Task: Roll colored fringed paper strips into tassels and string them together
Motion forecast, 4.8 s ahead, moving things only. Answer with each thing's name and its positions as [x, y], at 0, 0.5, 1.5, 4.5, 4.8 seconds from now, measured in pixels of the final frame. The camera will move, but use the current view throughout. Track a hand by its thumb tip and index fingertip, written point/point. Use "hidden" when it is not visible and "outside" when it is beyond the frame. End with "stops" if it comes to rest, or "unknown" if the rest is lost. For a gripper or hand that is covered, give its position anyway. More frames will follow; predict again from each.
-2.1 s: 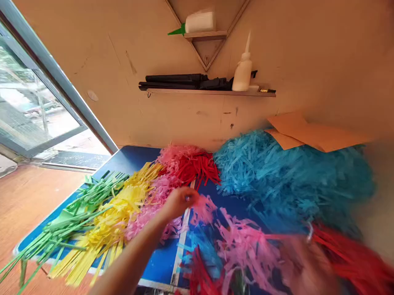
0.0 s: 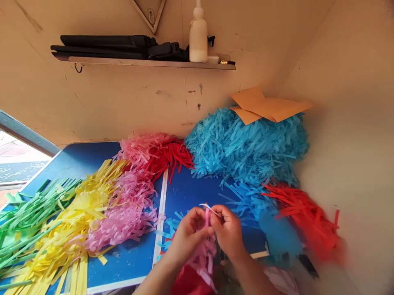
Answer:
pink paper tassel: [204, 254] [196, 247] [197, 252] hidden hidden
white string: [209, 208] [209, 217] [210, 216] hidden hidden
yellow fringed paper tassel: hidden hidden hidden [91, 203] [83, 204]
left hand: [214, 227]/[208, 220] [204, 216]/[203, 221] [204, 219]/[204, 220] [82, 202]/[79, 201] [70, 198]/[68, 197]
right hand: [210, 210]/[209, 215] [218, 212]/[213, 215] [217, 214]/[212, 215] unknown

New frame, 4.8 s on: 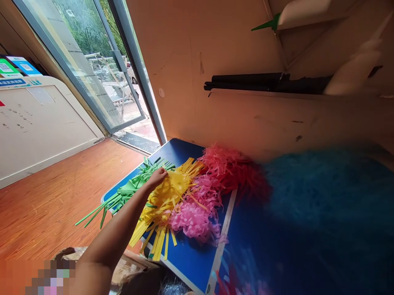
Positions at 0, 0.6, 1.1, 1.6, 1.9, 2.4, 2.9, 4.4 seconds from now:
yellow fringed paper tassel: [174, 180] [158, 158] [234, 174] [274, 244] [271, 240] [271, 254] [280, 241] [271, 247]
left hand: [171, 172]/[169, 172] [135, 140]/[127, 133] [239, 193]/[237, 188] [256, 216]/[273, 207] [260, 236]/[267, 225] [245, 210]/[248, 212] [256, 231]/[269, 229] [257, 233]/[253, 236]

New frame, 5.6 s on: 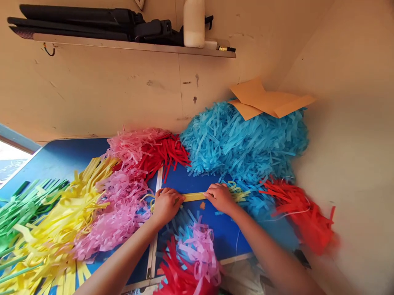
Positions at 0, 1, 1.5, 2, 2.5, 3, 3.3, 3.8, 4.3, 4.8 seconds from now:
left hand: [183, 196]/[182, 201] [189, 202]/[190, 199] [186, 201]/[190, 196] [184, 196]/[185, 198] [184, 192]/[182, 197] [187, 194]/[191, 196] [189, 191]/[189, 194] [183, 197]/[185, 198] [185, 192]/[183, 195] [192, 194]/[193, 196]
right hand: [205, 194]/[206, 198] [199, 197]/[201, 199] [200, 194]/[200, 195] [204, 194]/[205, 195] [206, 188]/[208, 191] [196, 191]/[198, 195] [195, 192]/[197, 191] [205, 193]/[205, 194] [206, 190]/[207, 191] [197, 191]/[198, 196]

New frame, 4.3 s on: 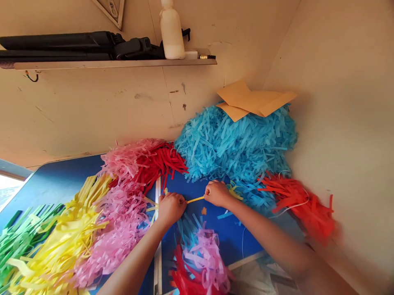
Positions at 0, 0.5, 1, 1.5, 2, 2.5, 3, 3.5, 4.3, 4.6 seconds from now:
yellow fringed paper tassel: [195, 199] [194, 199] [198, 236] [186, 245] [177, 242] [194, 247] [210, 231] [208, 236] [214, 233] [215, 236]
left hand: [185, 201]/[183, 204] [192, 202]/[194, 203] [183, 214]/[190, 215] [183, 221]/[187, 219] [166, 211]/[166, 217] [198, 220]/[200, 225] [206, 232]/[211, 232] [210, 242]/[211, 239] [210, 236]/[216, 240] [212, 237]/[217, 240]
right hand: [206, 195]/[207, 197] [197, 198]/[199, 202] [189, 215]/[191, 218] [181, 217]/[184, 215] [202, 180]/[199, 183] [204, 221]/[203, 217] [214, 229]/[213, 229] [209, 237]/[211, 235] [218, 233]/[217, 236] [220, 236]/[218, 239]

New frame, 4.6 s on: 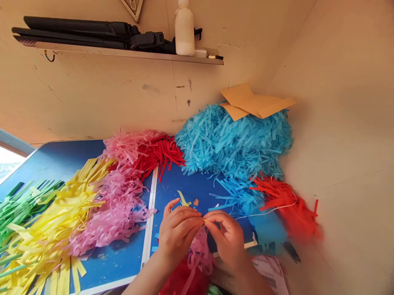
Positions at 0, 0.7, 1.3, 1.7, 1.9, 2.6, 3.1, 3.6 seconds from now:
white string: [268, 212] [268, 212] [256, 210] [255, 217] [245, 234] [288, 245] [210, 229] [202, 221]
yellow fringed paper tassel: [203, 220] [204, 221] [197, 220] [206, 241] [196, 231] [173, 239] [194, 245] [194, 245]
left hand: [200, 220]/[204, 223] [200, 221]/[203, 224] [207, 223]/[202, 227] [237, 238]/[224, 240] [240, 250]/[225, 250] [196, 265]/[201, 272] [196, 221]/[195, 216] [197, 223]/[195, 220]
right hand: [207, 221]/[205, 223] [206, 220]/[205, 225] [239, 220]/[235, 219] [236, 231]/[232, 230] [257, 216]/[250, 218] outside [214, 218]/[208, 218] [210, 220]/[205, 226]

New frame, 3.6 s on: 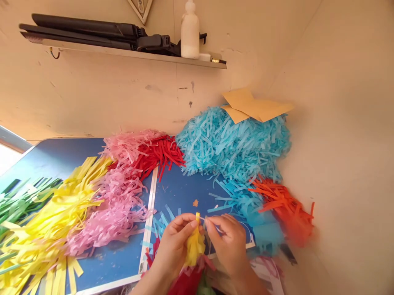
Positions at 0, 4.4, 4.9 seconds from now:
yellow fringed paper tassel: [195, 243] [189, 235] [189, 235]

